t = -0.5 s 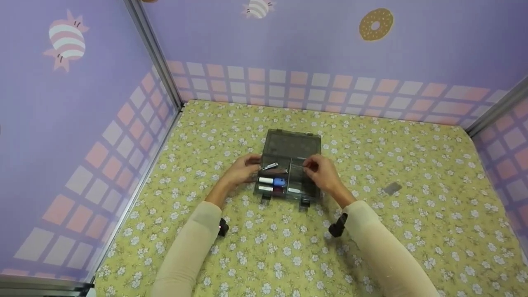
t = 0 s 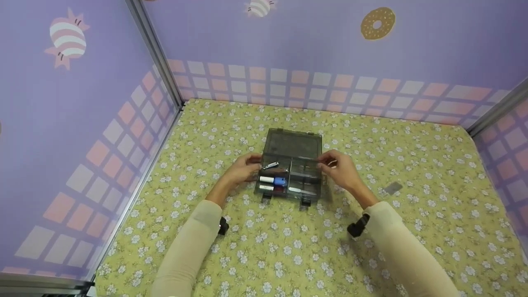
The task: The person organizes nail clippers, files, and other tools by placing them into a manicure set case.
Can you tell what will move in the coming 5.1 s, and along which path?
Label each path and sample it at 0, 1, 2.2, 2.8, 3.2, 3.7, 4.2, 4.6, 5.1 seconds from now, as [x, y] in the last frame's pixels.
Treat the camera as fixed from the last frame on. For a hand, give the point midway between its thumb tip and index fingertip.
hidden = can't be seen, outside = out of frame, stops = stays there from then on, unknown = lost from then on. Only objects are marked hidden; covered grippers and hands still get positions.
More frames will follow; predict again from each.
flat silver metal nail file: [393, 188] hidden [391, 190] [384, 196] [380, 195] [369, 184] [331, 166] [309, 162] [301, 162]
right hand: [315, 159] [375, 168] [388, 181] [379, 192] [379, 192] [368, 182] [336, 167] [314, 163] [305, 163]

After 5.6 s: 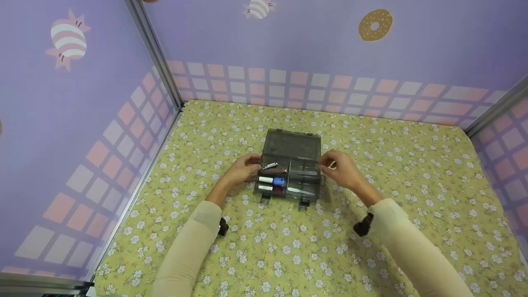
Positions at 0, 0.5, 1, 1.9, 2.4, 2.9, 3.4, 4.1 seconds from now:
slim silver manicure tool: hidden hidden hidden [375, 200] [343, 178] [319, 168] [302, 164] [301, 171]
right hand: [316, 162] [358, 174] [379, 192] [374, 195] [348, 177] [322, 167] [305, 163] [301, 157]

